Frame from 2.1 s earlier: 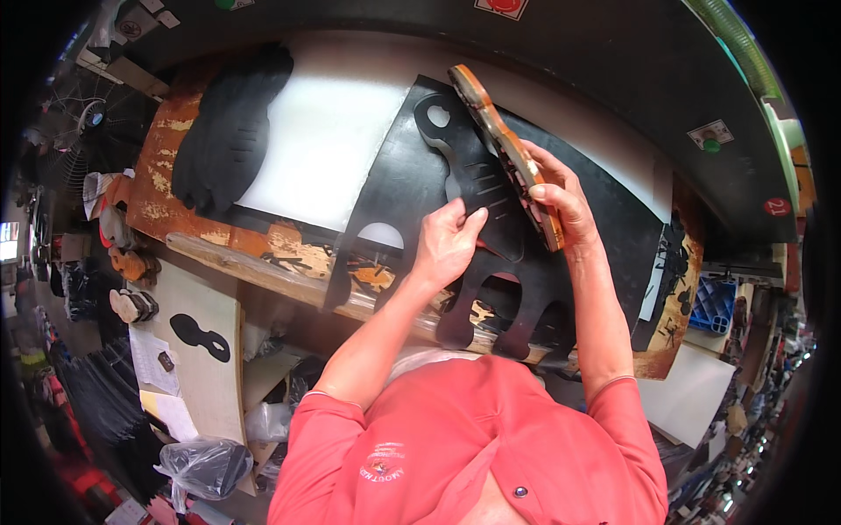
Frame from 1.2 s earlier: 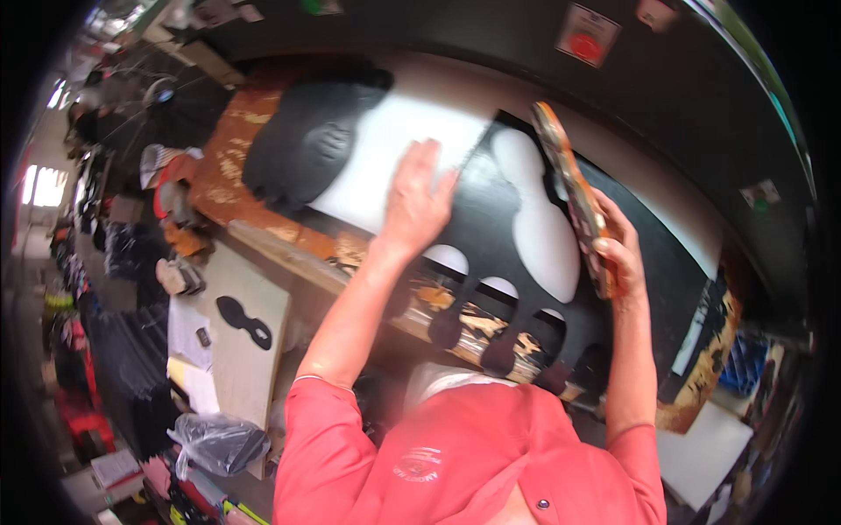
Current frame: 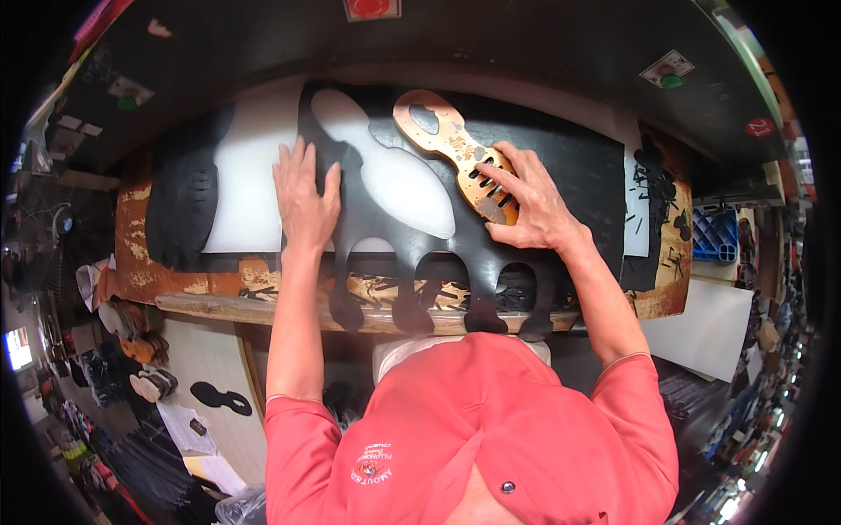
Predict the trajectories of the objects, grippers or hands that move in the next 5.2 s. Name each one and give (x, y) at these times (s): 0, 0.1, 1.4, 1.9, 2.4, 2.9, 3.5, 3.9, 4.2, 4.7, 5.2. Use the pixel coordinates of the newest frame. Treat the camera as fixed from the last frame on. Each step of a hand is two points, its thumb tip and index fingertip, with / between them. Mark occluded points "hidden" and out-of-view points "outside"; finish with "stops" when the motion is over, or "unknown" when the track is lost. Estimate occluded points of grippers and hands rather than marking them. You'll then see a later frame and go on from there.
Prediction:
orange sole-shaped cutting die: (460, 151) (460, 152) hidden hidden (444, 162) (438, 165) (453, 197) (504, 199) (496, 179) (508, 174) (490, 171)
large black rubber sheet: (453, 203) (416, 222) (416, 222) (416, 222) (416, 222) (416, 222) (416, 222) (416, 222) (431, 228) (395, 240) (408, 244)
black slotted sole cutout: hidden hidden hidden hidden hidden hidden (406, 229) (176, 207) hidden hidden hidden
wooden sliding press table with white cutting board: (401, 203) (401, 203) (440, 181) (423, 185) (397, 236) stops
left hand: (332, 171)/(311, 149) (330, 184)/(314, 163) (402, 172)/(386, 181) (409, 194)/(392, 205) (384, 220)/(378, 210) (366, 180)/(348, 152) (374, 241)/(379, 220) (160, 234)/(152, 227) (296, 196)/(271, 166) (297, 170)/(273, 152) (398, 166)/(387, 135)
right hand: (502, 224)/(485, 170) (498, 223)/(495, 166) (545, 185)/(550, 188) (544, 203)/(551, 210) (494, 236)/(511, 192) (475, 219)/(450, 160) (483, 229)/(466, 180) (512, 262)/(516, 205) (500, 259)/(506, 207) (523, 249)/(519, 195) (515, 241)/(503, 197)

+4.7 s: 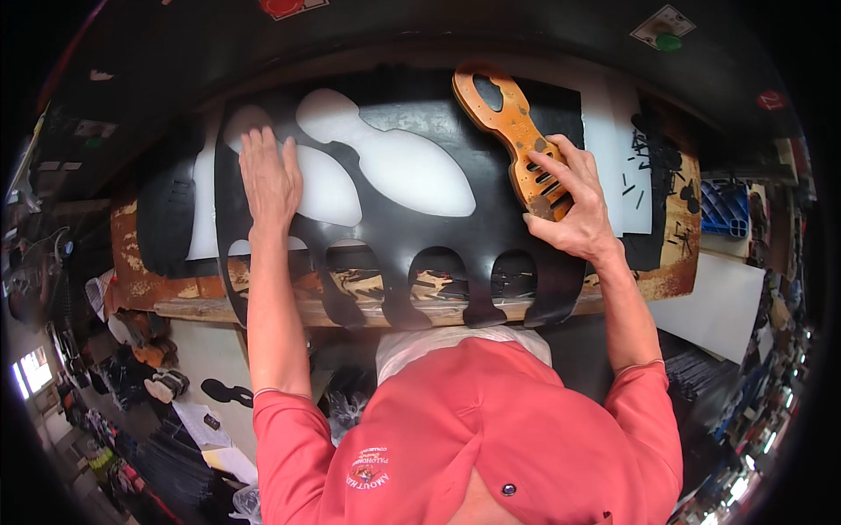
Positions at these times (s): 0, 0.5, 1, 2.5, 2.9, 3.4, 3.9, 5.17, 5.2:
orange sole-shaped cutting die: (519, 135) (500, 132) (473, 131) hidden hidden (486, 107) (468, 132) (536, 145) (535, 145)
large black rubber sheet: (401, 210) (381, 201) stops
wooden sliding press table with white cutting board: (401, 210) (401, 210) (401, 210) (432, 140) (423, 134) (409, 167) (391, 186) stops
left hand: (292, 143)/(266, 127) (399, 131)/(386, 98) (390, 124)/(381, 98) (435, 115)/(409, 136) (433, 124)/(410, 137) (432, 210)/(416, 218) (440, 197)/(422, 153) (152, 236)/(144, 238) (152, 234)/(140, 236)
right hand: (537, 216)/(532, 158) (529, 207)/(515, 160) (508, 204)/(498, 149) (604, 138)/(606, 144) (592, 142)/(594, 144) (573, 199)/(582, 187) (521, 197)/(495, 130) (542, 219)/(559, 159) (543, 221)/(562, 159)

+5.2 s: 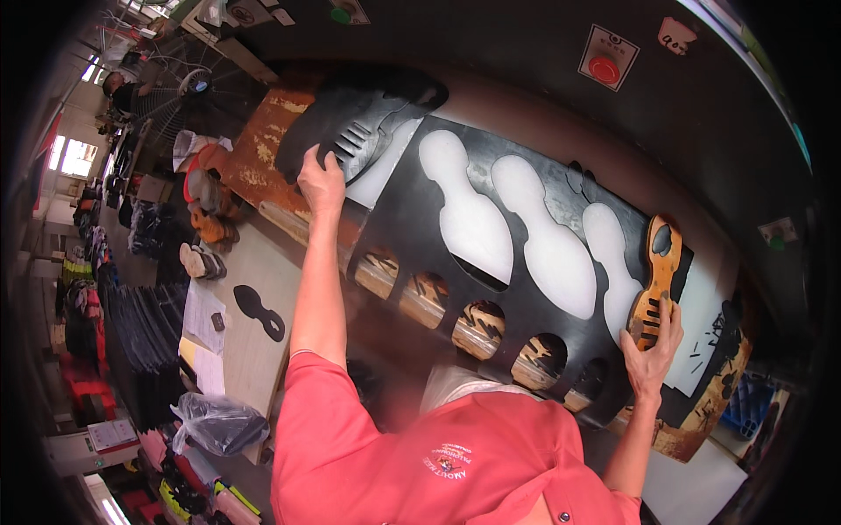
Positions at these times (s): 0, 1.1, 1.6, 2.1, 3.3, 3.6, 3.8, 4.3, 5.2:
orange sole-shaped cutting die: (657, 283) (736, 333) (730, 338) (709, 322) (663, 294) (663, 294) (663, 294) (663, 294) (683, 308)
large black rubber sheet: (519, 257) (524, 271) (515, 274) (515, 274) (515, 274) (515, 274) (515, 274) (515, 274) (505, 285)
left hand: (334, 150)/(319, 143) (482, 214)/(472, 182) (482, 212)/(472, 183) (487, 216)/(479, 187) (490, 217)/(481, 188) (496, 218)/(485, 189) (494, 217)/(484, 190) (483, 209)/(477, 184) (472, 245)/(464, 214)
right hand: (630, 339)/(665, 302) (734, 374)/(727, 320) (728, 369)/(723, 332) (720, 351)/(705, 316) (727, 298)/(729, 290) (580, 217)/(603, 196) (543, 193)/(567, 178) (672, 220)/(679, 214) (661, 338)/(686, 307)

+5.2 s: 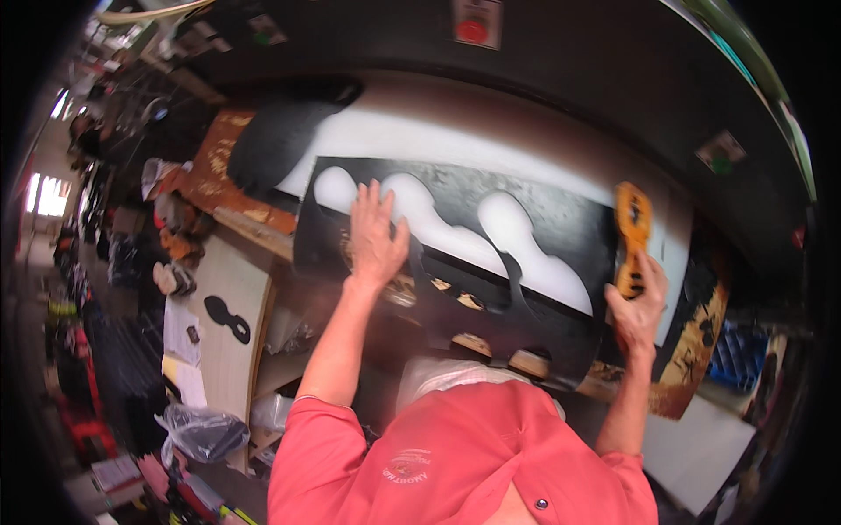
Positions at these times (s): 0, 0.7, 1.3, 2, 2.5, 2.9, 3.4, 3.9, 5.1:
orange sole-shaped cutting die: (632, 252) (647, 209) stops
large black rubber sheet: (453, 262) (449, 275) (460, 289) (459, 371) (561, 496) outside outside outside hidden
stack of black sole cutouts: (279, 138) (279, 138) (279, 138) (279, 138) (279, 138) (279, 138) (279, 138) (279, 138) (267, 100)
left hand: (400, 221)/(388, 192) (385, 259)/(354, 229) (363, 230)/(366, 223) (477, 358)/(467, 352) outside outside (352, 510)/(358, 508) (420, 444)/(429, 434) (245, 101)/(249, 113)
right hand: (616, 290)/(639, 254) (522, 308)/(543, 272) (541, 344)/(549, 338) (464, 456)/(469, 455) outside outside (331, 496)/(331, 496) (413, 479)/(419, 477) (295, 110)/(314, 85)

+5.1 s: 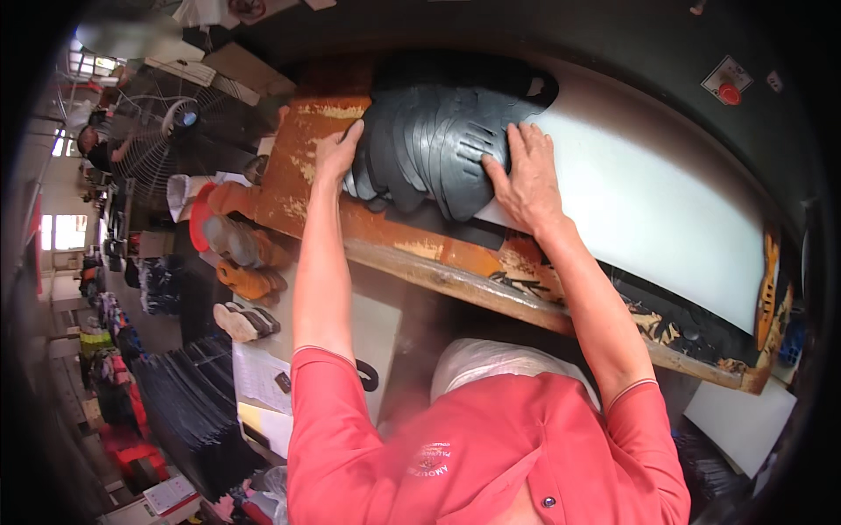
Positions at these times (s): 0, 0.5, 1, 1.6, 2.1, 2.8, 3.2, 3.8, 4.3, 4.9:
stack of black sole cutouts: (436, 138) (426, 127) (410, 114) (334, 108) (364, 120) (341, 135) (339, 128) (363, 139) (359, 133) (348, 136)
left hand: (359, 124)/(358, 139) (385, 125)/(388, 121) (407, 126)/(403, 114) (330, 186)/(308, 130) (350, 181)/(319, 128) (349, 185)/(312, 126) (350, 186)/(306, 127) (351, 177)/(317, 128) (341, 171)/(319, 131) (329, 196)/(300, 136)
right hand: (490, 161)/(514, 126) (460, 148)/(483, 117) (424, 138)/(451, 107) (352, 200)/(372, 144) (402, 157)/(376, 106) (363, 139)/(354, 100) (358, 71)/(345, 67) (378, 93)/(366, 93) (417, 135)/(395, 78) (411, 164)/(395, 73)

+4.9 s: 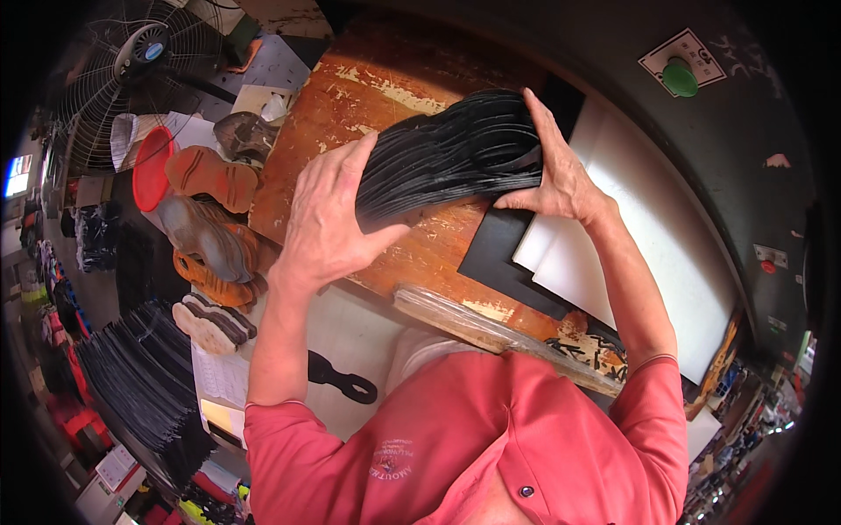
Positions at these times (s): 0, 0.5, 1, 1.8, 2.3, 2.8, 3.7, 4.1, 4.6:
stack of black sole cutouts: (447, 155) (436, 160) (417, 173) (427, 183) (422, 211) (408, 191) (384, 199) (391, 197) (417, 206)
left hand: (390, 225)/(372, 131) (394, 228)/(382, 138) (388, 232)/(350, 152) (385, 254)/(351, 168) (397, 258)/(358, 173) (386, 239)/(353, 154) (379, 249)/(315, 164) (379, 242)/(336, 172) (396, 251)/(341, 187)
right hand: (504, 207)/(530, 88) (479, 216)/(483, 137) (473, 188)/(442, 115) (487, 218)/(492, 96) (488, 242)/(472, 153) (464, 219)/(442, 135) (444, 232)/(408, 130) (450, 226)/(411, 138) (490, 230)/(472, 133)

